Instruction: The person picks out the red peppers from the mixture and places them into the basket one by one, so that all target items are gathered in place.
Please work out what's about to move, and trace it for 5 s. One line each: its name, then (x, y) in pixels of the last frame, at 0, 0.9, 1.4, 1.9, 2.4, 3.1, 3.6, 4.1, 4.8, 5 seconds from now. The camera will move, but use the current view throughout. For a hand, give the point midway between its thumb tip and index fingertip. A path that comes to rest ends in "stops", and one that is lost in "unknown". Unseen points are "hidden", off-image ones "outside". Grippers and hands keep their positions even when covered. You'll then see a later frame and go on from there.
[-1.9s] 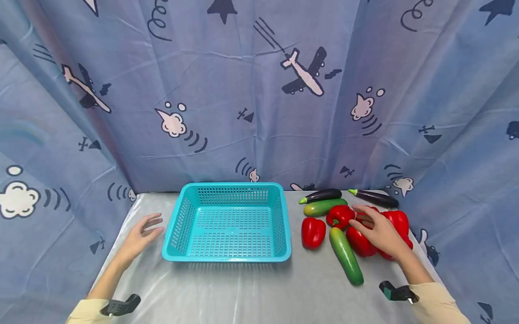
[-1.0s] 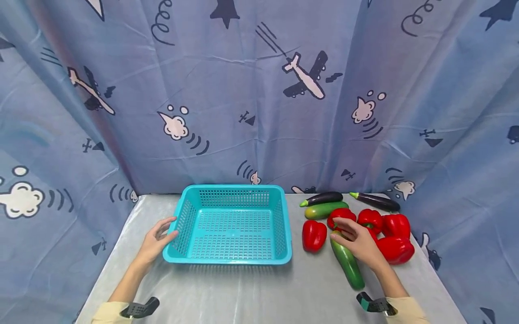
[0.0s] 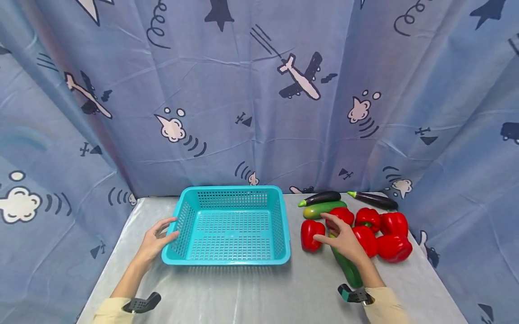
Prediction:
red bell pepper: (312, 235) (312, 235) (312, 236) (312, 235) (314, 235) (306, 217) (283, 204) (257, 206) (235, 207) (230, 206)
right hand: (327, 224) (317, 227) (316, 228) (318, 227) (323, 224) (318, 207) (293, 199) (268, 200) (245, 201) (239, 200)

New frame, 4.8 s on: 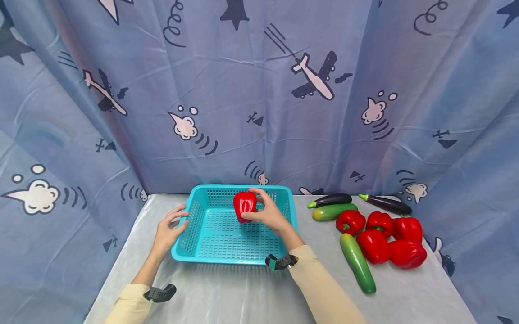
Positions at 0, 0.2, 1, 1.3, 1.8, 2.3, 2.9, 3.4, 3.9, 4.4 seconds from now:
red bell pepper: (245, 206) (239, 205) (228, 211) (226, 214) (218, 214) stops
right hand: (254, 201) (249, 200) (236, 206) (235, 208) (227, 208) (225, 209) (232, 200) (253, 196) (280, 196) (324, 205)

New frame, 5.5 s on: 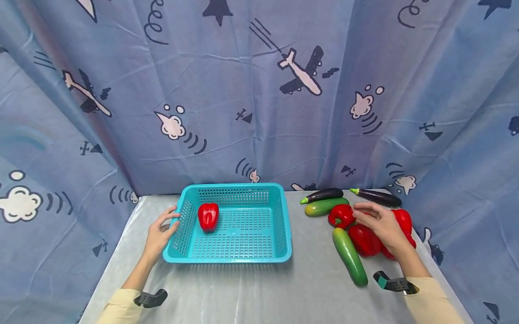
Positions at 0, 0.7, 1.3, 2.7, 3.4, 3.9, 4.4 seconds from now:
red bell pepper: (364, 240) (364, 240) (364, 240) (365, 235) (356, 222) (334, 216) (318, 207)
right hand: (363, 209) (367, 220) (362, 225) (366, 224) (365, 205) (342, 205) (326, 200)

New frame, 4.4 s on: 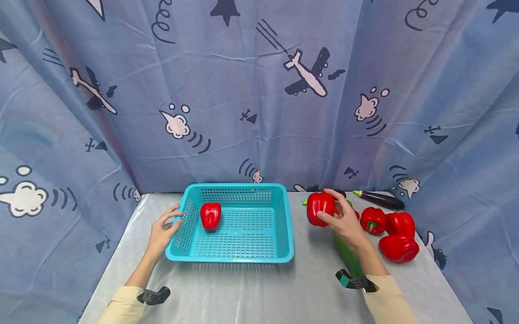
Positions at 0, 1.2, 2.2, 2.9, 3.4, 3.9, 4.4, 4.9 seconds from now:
red bell pepper: (321, 209) (267, 198) (241, 203) (236, 208) (233, 213) stops
right hand: (329, 202) (276, 191) (252, 196) (244, 201) (241, 207) stops

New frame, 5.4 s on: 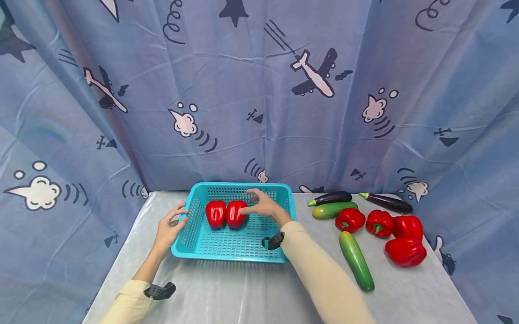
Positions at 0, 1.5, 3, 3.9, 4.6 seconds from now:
right hand: (251, 201) (310, 197) (370, 210) (362, 207) (357, 208)

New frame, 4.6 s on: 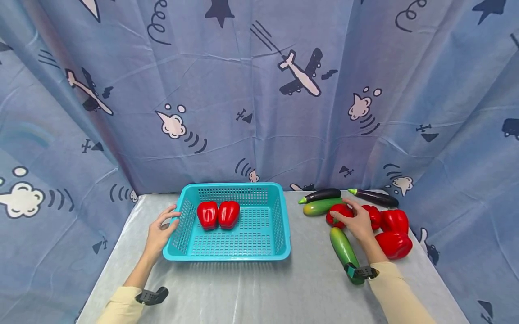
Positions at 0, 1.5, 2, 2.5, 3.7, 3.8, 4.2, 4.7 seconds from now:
red bell pepper: (340, 216) (342, 215) (344, 211) (339, 210) (323, 209) (320, 209) (306, 202) (286, 191)
right hand: (346, 204) (352, 205) (356, 199) (353, 199) (332, 202) (330, 201) (318, 194) (299, 182)

